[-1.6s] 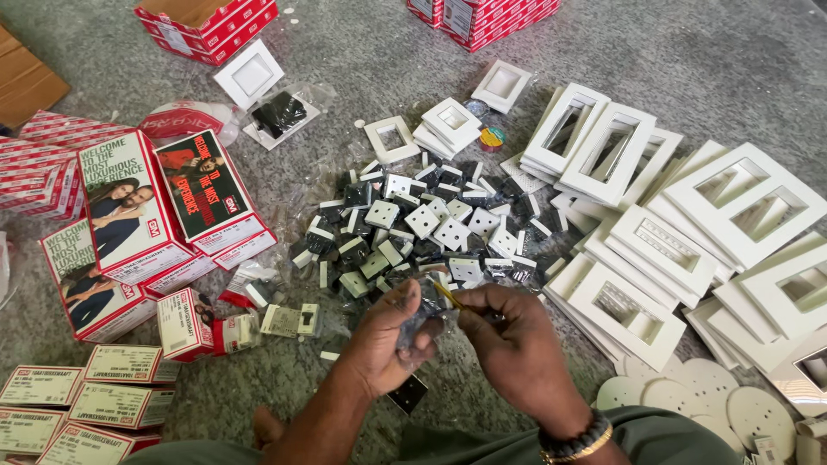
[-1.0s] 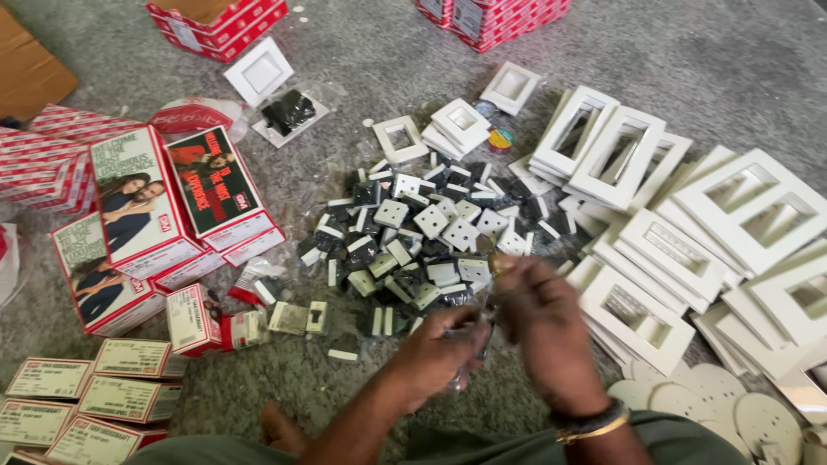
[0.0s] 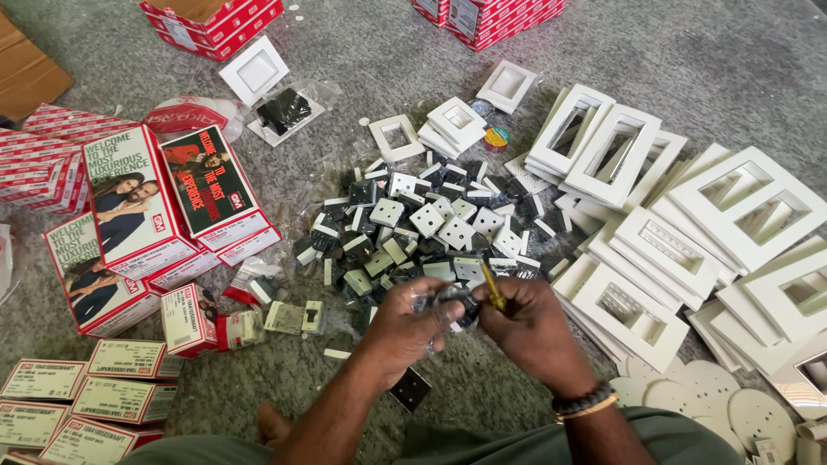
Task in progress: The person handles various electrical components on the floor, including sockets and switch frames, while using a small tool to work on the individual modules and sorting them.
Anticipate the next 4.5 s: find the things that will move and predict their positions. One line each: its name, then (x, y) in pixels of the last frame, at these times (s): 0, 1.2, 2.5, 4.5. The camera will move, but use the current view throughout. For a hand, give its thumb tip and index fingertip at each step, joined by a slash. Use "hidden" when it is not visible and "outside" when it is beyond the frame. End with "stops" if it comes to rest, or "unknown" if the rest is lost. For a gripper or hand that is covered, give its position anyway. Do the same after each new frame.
yellow tester screwdriver: (494, 289) (490, 284) (382, 357) (521, 352)
black and white switch module: (452, 305) (445, 306) (414, 327) (418, 318)
left hand: (459, 308)/(457, 298) (461, 310)/(459, 290) (359, 276)/(356, 275) (426, 323)/(414, 302)
right hand: (479, 309)/(469, 312) (475, 309)/(467, 306) (387, 372)/(392, 359) (739, 351)/(759, 347)

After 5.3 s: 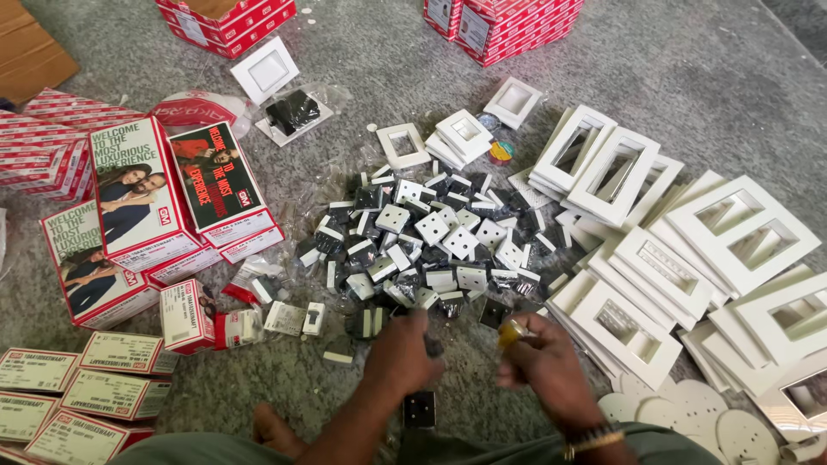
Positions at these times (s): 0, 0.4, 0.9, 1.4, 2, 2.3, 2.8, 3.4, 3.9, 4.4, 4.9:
yellow tester screwdriver: (509, 337) (472, 325) (502, 326) (481, 319) (450, 310) (449, 315) (448, 300) (455, 298) (477, 292) (500, 287) (496, 288)
black and white switch module: (430, 345) (427, 299) (432, 334) (438, 370) stops
black and white switch module: hidden hidden hidden hidden (413, 281) (420, 285) (425, 294) (430, 290) (477, 318) (452, 301) (455, 306)
left hand: (434, 361)/(421, 322) (444, 315)/(426, 282) (438, 366)/(434, 358) (409, 317)/(395, 313) (417, 293)/(409, 265) (426, 296)/(416, 268) (442, 298)/(424, 282) (443, 300)/(434, 277) (473, 324)/(476, 306) (464, 316)/(447, 285) (472, 322)/(462, 297)
right hand: (505, 349)/(500, 342) (482, 332)/(482, 331) (509, 342)/(508, 331) (448, 336)/(461, 299) (455, 330)/(447, 306) (456, 329)/(445, 316) (455, 312)/(442, 320) (463, 311)/(453, 316) (509, 295)/(500, 290) (473, 298)/(473, 310) (476, 303)/(475, 317)

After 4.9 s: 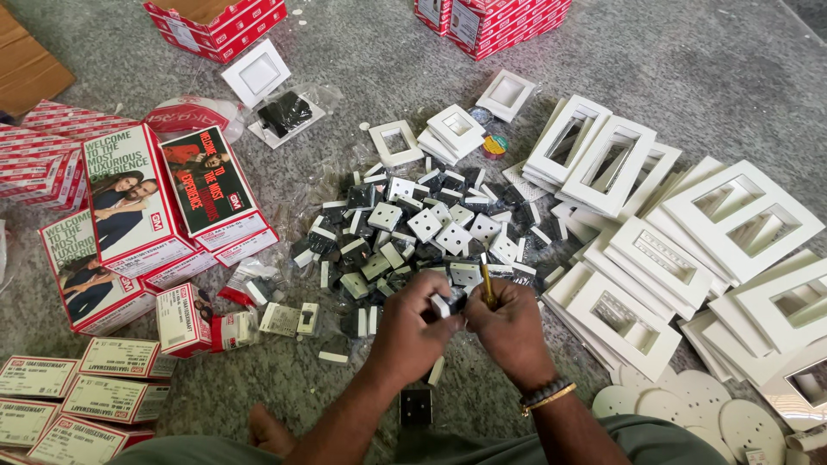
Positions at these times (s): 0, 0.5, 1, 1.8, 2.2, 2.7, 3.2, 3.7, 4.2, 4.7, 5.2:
yellow tester screwdriver: (487, 284) (518, 273) (487, 286) (484, 285) (474, 284) (483, 291) (487, 296) (483, 292) (474, 301) (520, 287) (474, 301)
black and white switch module: (446, 304) (427, 272) (439, 292) (443, 305) (444, 301) (449, 308) (430, 301) (435, 307) (439, 307) (415, 315) (418, 313)
left hand: (463, 319)/(453, 294) (434, 287)/(417, 258) (450, 303)/(434, 281) (448, 317)/(448, 293) (448, 315)/(447, 286) (454, 324)/(448, 301) (441, 318)/(437, 283) (447, 325)/(445, 282) (452, 328)/(451, 287) (441, 337)/(416, 317) (447, 330)/(444, 305)
right hand: (468, 300)/(467, 314) (491, 288)/(489, 282) (464, 298)/(458, 293) (461, 298)/(459, 305) (459, 301)/(455, 307) (463, 312)/(468, 321) (471, 315)/(475, 327) (455, 306)/(455, 310) (457, 308)/(447, 299) (494, 298)/(489, 304) (452, 316)/(446, 324)

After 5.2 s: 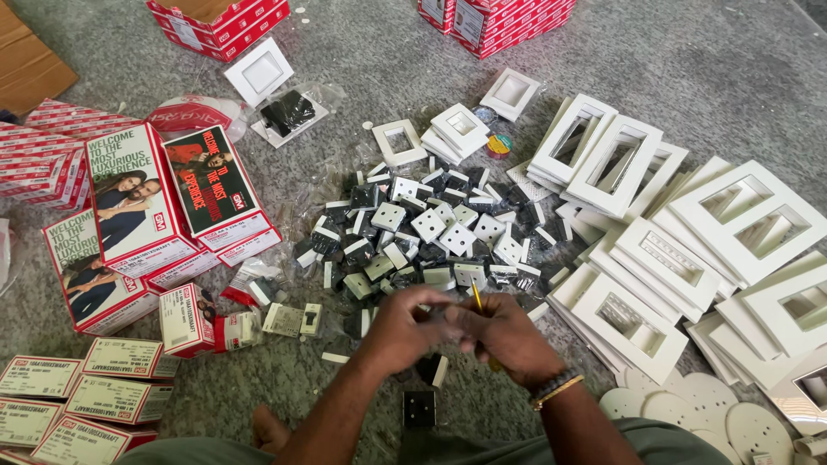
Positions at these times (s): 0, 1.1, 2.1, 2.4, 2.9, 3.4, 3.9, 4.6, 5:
yellow tester screwdriver: (478, 302) (473, 288) (453, 295) (446, 298) (479, 293) (478, 300) (477, 307) (501, 292) (501, 290)
black and white switch module: (421, 314) (403, 372) stops
white socket module with black back: hidden (439, 304) (426, 287) (428, 292) (440, 312) (441, 336) (448, 325) (458, 311) (462, 301)
left hand: (451, 331)/(447, 307) (430, 306)/(423, 295) (433, 294)/(438, 270) (449, 311)/(438, 274) (429, 280)/(458, 299) (429, 281)/(453, 314) (457, 315)/(444, 323) (448, 334)/(451, 286) (445, 301)/(449, 283)
right hand: (456, 317)/(449, 325) (457, 292)/(456, 310) (451, 308)/(445, 317) (463, 308)/(456, 329) (459, 323)/(456, 300) (455, 326)/(444, 314) (463, 314)/(466, 315) (476, 293)/(480, 294) (469, 295)/(469, 304)

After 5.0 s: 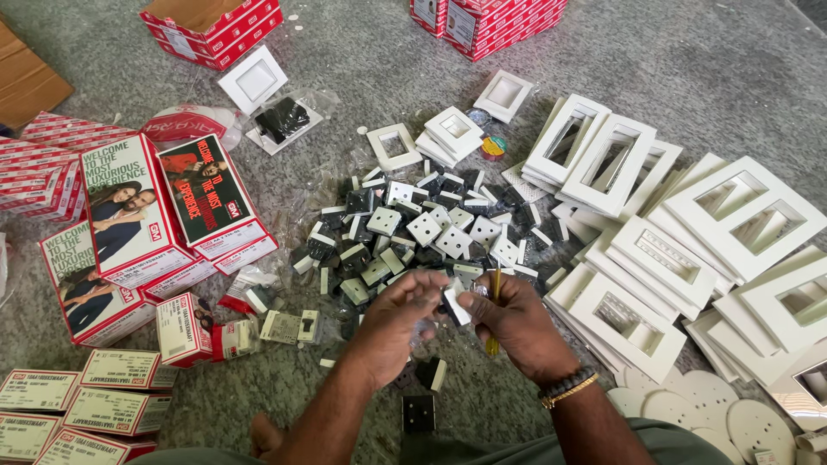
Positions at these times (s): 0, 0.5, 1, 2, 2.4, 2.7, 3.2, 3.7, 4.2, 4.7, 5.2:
yellow tester screwdriver: (496, 292) (533, 275) (490, 318) (487, 320) (477, 324) (455, 311) (494, 312) (487, 294) (435, 306) (454, 282) (417, 324)
white socket module with black back: (457, 304) (437, 328) (428, 350) stops
plastic-wrapped switch module: hidden hidden hidden (454, 306) (441, 316) (432, 318) (426, 313) (419, 308) (412, 302) (438, 341) (385, 300)
left hand: (441, 304)/(445, 286) (435, 342)/(431, 324) (433, 313)/(440, 296) (424, 289)/(454, 306) (435, 292)/(438, 309) (431, 298)/(441, 310) (429, 291)/(433, 295) (426, 291)/(432, 294) (398, 270)/(422, 280) (450, 298)/(451, 313) (385, 280)/(393, 277)
right hand: (464, 297)/(465, 307) (499, 281)/(509, 300) (472, 295)/(457, 310) (468, 319)/(462, 341) (455, 328)/(451, 320) (458, 325)/(452, 316) (504, 328)/(499, 321) (463, 327)/(462, 293) (444, 328)/(430, 297) (461, 301)/(447, 283) (433, 343)/(414, 329)

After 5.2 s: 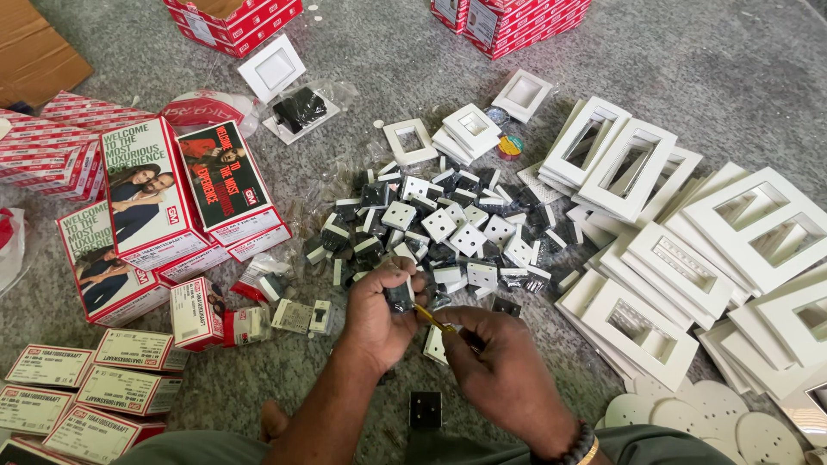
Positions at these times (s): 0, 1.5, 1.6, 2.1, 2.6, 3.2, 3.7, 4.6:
yellow tester screwdriver: (433, 319) (485, 311) (484, 307) (521, 284) (513, 284) (539, 274) (531, 274) (507, 305)
plastic-wrapped switch module: (399, 294) (450, 341) (454, 336) (468, 299) (450, 298) (454, 321) (449, 322) (434, 309)
left hand: (400, 274)/(408, 271) (446, 273)/(458, 301) (464, 288)/(467, 309) (458, 289)/(460, 274) (457, 295)/(455, 278) (451, 352)/(456, 304) (482, 338)/(464, 308) (407, 320)/(410, 298)
right hand: (449, 339)/(430, 324) (456, 329)/(455, 322) (464, 321)/(465, 324) (488, 303)/(491, 310) (486, 304)/(485, 305) (514, 291)/(512, 291) (497, 295)/(502, 299) (489, 320)/(486, 314)

